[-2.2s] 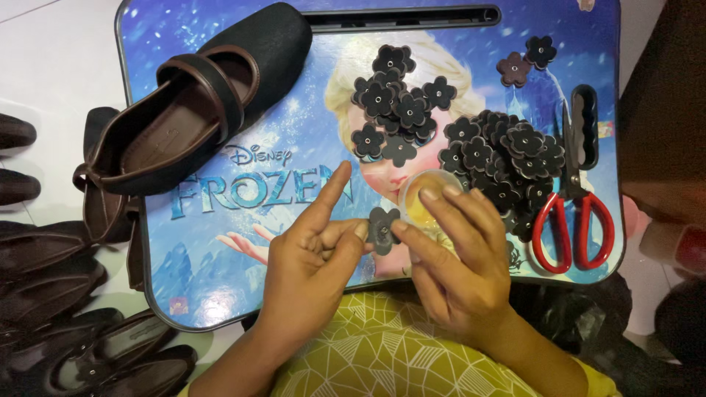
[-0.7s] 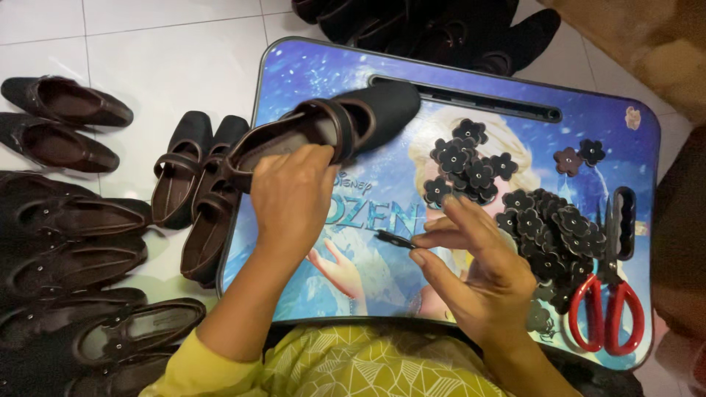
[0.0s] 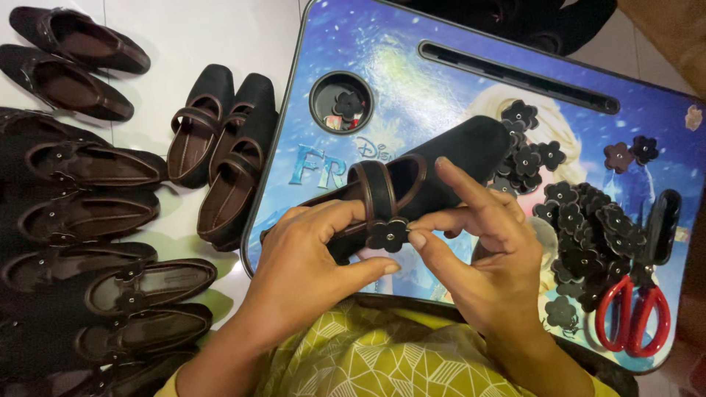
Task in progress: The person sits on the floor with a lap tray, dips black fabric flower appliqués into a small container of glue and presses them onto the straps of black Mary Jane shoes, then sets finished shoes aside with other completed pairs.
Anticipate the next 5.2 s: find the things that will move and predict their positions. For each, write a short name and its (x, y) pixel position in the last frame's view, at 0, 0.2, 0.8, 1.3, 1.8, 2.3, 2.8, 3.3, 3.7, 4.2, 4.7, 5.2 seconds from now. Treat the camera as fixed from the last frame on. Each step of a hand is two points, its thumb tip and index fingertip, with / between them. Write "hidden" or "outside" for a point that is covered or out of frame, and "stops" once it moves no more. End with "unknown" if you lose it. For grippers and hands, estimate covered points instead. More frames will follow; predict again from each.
black Mary Jane shoe with brown trim: (397, 190) (392, 188) (389, 185) (381, 179) (382, 182) (367, 114) (410, 89) stops
black fabric flower appliqué: (388, 235) (384, 233) (383, 221) (373, 193) (367, 194) (380, 112) (419, 48) stops
black fabric flower appliqué: (477, 173) (477, 173) (477, 173) (477, 173) (477, 173) (477, 173) (477, 173) (483, 186) (486, 242) (488, 257) stops
left hand: (395, 266)/(380, 219) (395, 255)/(381, 227) (385, 226)/(369, 233) (376, 188)/(362, 180) (385, 198)/(366, 199) (414, 155)/(409, 139) (492, 192)/(506, 171) (478, 195)/(478, 185) (476, 229)/(483, 230) (479, 245)/(485, 250) (475, 242)/(480, 249) (474, 241)/(480, 248)
right hand: (413, 240)/(443, 166) (407, 237)/(432, 167) (400, 234)/(428, 166) (454, 243)/(508, 177) (497, 279)/(552, 226) (583, 279)/(655, 244) (499, 272)/(528, 241) (516, 287)/(538, 274) (545, 307)/(544, 282) (519, 297)/(517, 273) (511, 297)/(512, 270) (506, 289)/(504, 266)

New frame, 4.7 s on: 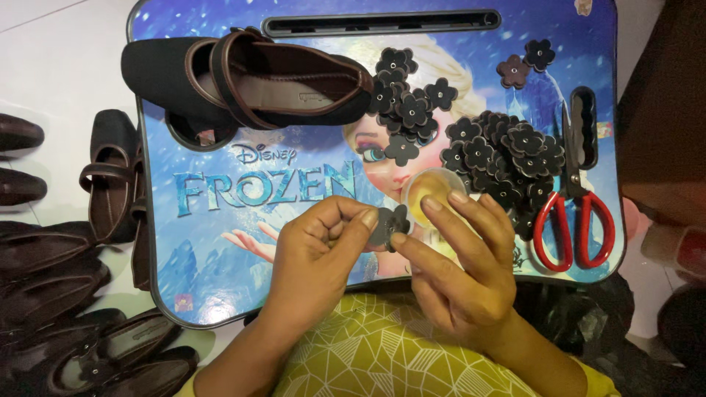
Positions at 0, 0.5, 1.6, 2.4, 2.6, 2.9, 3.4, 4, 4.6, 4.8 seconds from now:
black Mary Jane shoe with brown trim: (247, 83) (247, 83) (247, 83) (236, 233) (240, 238) (237, 240) (242, 236) (253, 240) (255, 208) (257, 207)
black fabric flower appliqué: (246, 32) (246, 32) (246, 32) hidden hidden hidden hidden hidden (242, 167) (245, 169)
black fabric flower appliqué: (388, 227) (392, 223) (387, 214) (287, 262) (281, 262) (283, 258) (279, 252) (282, 263) (280, 245) (278, 239)
left hand: (369, 218)/(380, 222) (368, 217)/(380, 221) (270, 150)/(218, 108) (269, 280)/(247, 253) (282, 299)/(251, 260) (283, 292)/(255, 247) (271, 270)/(256, 255) (280, 279)/(263, 267) (284, 255)/(255, 250) (284, 249)/(258, 255)
right hand: (418, 261)/(401, 238) (411, 255)/(392, 236) (406, 222)/(431, 176) (305, 265)/(283, 191) (298, 261)/(268, 196) (297, 257)/(268, 199) (293, 256)/(266, 201) (296, 268)/(273, 214) (292, 254)/(265, 187) (283, 241)/(260, 180)

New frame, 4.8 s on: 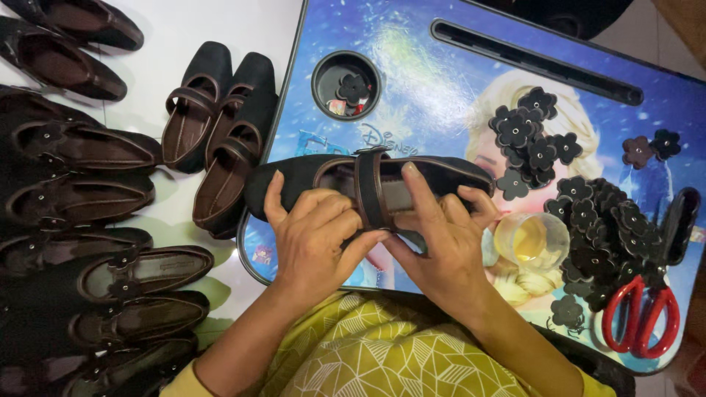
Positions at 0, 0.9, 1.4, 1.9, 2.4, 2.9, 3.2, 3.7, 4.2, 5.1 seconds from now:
black Mary Jane shoe with brown trim: (370, 190) (352, 167) (364, 128) stops
black fabric flower appliqué: (373, 150) (351, 125) (355, 106) (360, 85) stops
black fabric flower appliqué: (377, 227) (374, 201) (377, 169) stops
black fabric flower appliqué: (513, 184) (513, 184) (513, 184) (513, 184) (513, 180) (473, 195) (481, 197) (492, 245) (488, 250) (470, 254)
left hand: (384, 239)/(355, 235) (378, 209)/(352, 203) (399, 181)/(345, 138) (514, 202)/(529, 172) (527, 194)/(514, 165) (487, 202)/(479, 186) (483, 198)/(474, 192) (487, 251)/(494, 199) (478, 248)/(483, 193) (456, 247)/(458, 197)
right hand: (385, 231)/(413, 169) (536, 271)/(638, 234) (506, 273)/(538, 239) (518, 289)/(551, 267) (532, 301)/(549, 289) (575, 297)/(562, 273) (554, 289)/(550, 266) (533, 265)/(528, 241) (523, 269)/(530, 243) (521, 272)/(543, 256)

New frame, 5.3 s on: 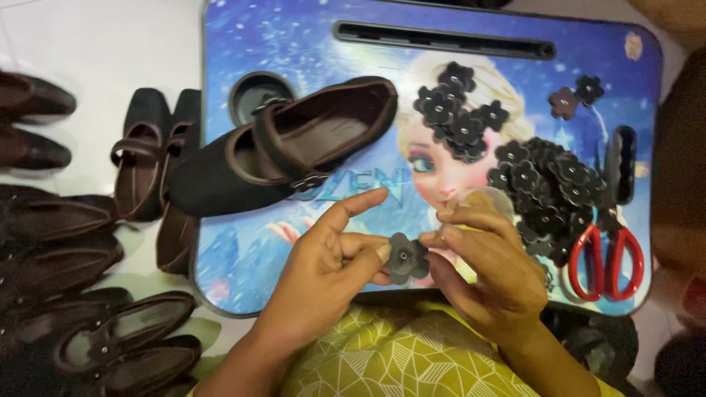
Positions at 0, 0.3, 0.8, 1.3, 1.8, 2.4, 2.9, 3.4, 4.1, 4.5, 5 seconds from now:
black Mary Jane shoe with brown trim: (287, 146) (287, 146) (291, 158) (281, 211) (285, 210) (289, 210) (291, 211) (290, 219) (290, 222) (297, 168) (304, 167)
black fabric flower appliqué: (271, 105) (271, 105) (279, 114) hidden hidden hidden hidden (294, 178) hidden hidden (299, 123)
black fabric flower appliqué: (309, 184) (309, 184) (310, 197) (305, 238) (311, 238) (316, 240) (315, 244) hidden hidden (313, 211) (322, 208)
black fabric flower appliqué: (406, 258) (368, 236) (344, 196) (319, 200) (311, 197) (311, 201) (312, 210) (310, 238) (295, 241) (301, 181) (297, 185)
black fabric flower appliqué: (466, 129) (466, 129) (466, 129) (466, 129) (466, 129) (466, 129) (466, 129) (466, 129) (466, 129) (471, 127) (460, 183)
left hand: (384, 250)/(383, 198) (285, 208)/(261, 186) (264, 168)/(286, 180) (248, 159)/(292, 207) (291, 193)/(298, 209) (298, 207)/(299, 201) (301, 214)/(297, 210) (311, 260)/(300, 236) (299, 237)/(290, 238) (309, 179)/(297, 180) (398, 231)/(418, 229)
right hand: (429, 257)/(447, 223) (392, 238)/(420, 171) (363, 201)/(375, 107) (333, 195)/(324, 108) (329, 190)/(320, 101) (322, 194)/(319, 102) (329, 200)/(325, 114) (419, 253)/(441, 171) (497, 148)/(532, 71) (463, 141)/(486, 57) (479, 202)/(518, 143)

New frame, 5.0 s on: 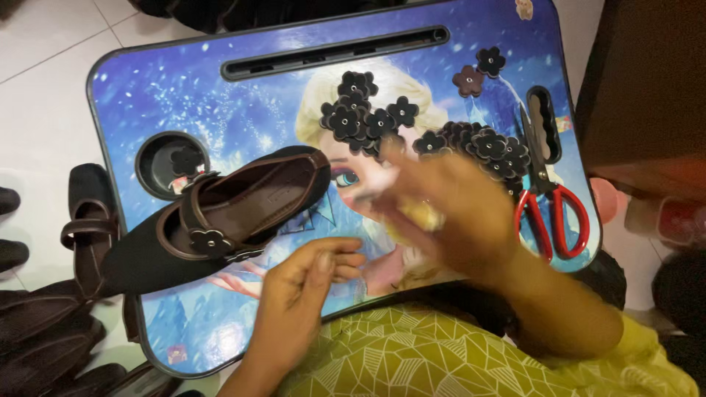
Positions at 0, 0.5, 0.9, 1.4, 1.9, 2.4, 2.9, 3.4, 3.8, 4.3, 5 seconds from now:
black Mary Jane shoe with brown trim: (215, 221) (215, 221) (215, 221) (215, 221) (215, 221) (215, 221) (215, 221) (215, 221) (215, 221) (220, 218) (240, 249)
black fabric flower appliqué: (201, 179) (201, 179) (201, 179) (201, 179) (201, 179) (201, 179) (201, 179) (201, 179) (201, 179) (200, 181) (254, 223)
black fabric flower appliqué: (370, 196) (353, 245) (347, 248) (359, 245) (383, 259) (381, 262) (376, 257) (373, 255) (358, 268) (318, 274) (298, 284)
left hand: (326, 256)/(349, 247) (350, 249)/(353, 231) (347, 251)/(348, 231) (353, 254)/(353, 221) (373, 279)/(372, 225) (364, 280)/(356, 222) (354, 277)/(339, 217) (350, 276)/(332, 215) (327, 286)/(316, 222) (197, 269)/(196, 236) (234, 286)/(204, 230)
right hand: (389, 211)/(391, 155) (393, 259)/(405, 215) (396, 259)/(412, 218) (404, 286)/(425, 257) (408, 275)/(389, 257) (407, 275)/(387, 256) (409, 281)/(384, 261) (397, 288)/(374, 265) (406, 271)/(379, 250) (332, 276)/(323, 238) (309, 287)/(300, 218)

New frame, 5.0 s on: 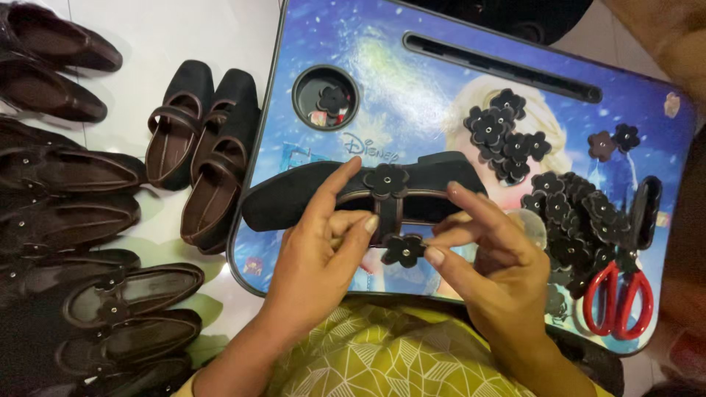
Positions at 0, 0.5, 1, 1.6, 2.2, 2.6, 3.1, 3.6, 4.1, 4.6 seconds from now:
black Mary Jane shoe with brown trim: (364, 196) (365, 201) (364, 200) (365, 200) (365, 197) (369, 201) (369, 197) (370, 196) (372, 198) (382, 192)
black fabric flower appliqué: (386, 180) (391, 192) (389, 194) (387, 192) (384, 178) (383, 173) (381, 159) (380, 160) (379, 161) hidden
black fabric flower appliqué: hidden hidden hidden hidden (388, 227) (378, 225) (368, 221) (364, 220) (370, 223) (374, 215)
black fabric flower appliqué: (404, 250) (392, 238) (391, 239) (390, 234) (385, 209) (380, 199) (375, 177) (358, 187) (373, 180) (375, 175)
left hand: (367, 225)/(352, 165) (382, 240)/(353, 168) (384, 241)/(355, 168) (386, 235)/(360, 173) (383, 214)/(363, 170) (382, 199)/(364, 156) (356, 171)/(351, 142) (367, 234)/(347, 157) (361, 224)/(345, 157) (351, 203)/(330, 152)
right hand: (430, 256)/(454, 192) (414, 245)/(440, 186) (408, 245)/(432, 189) (402, 247)/(426, 189) (380, 269)/(435, 176) (371, 250)/(418, 160) (408, 199)/(443, 138) (373, 187)/(355, 149) (394, 252)/(452, 158) (371, 235)/(422, 161)

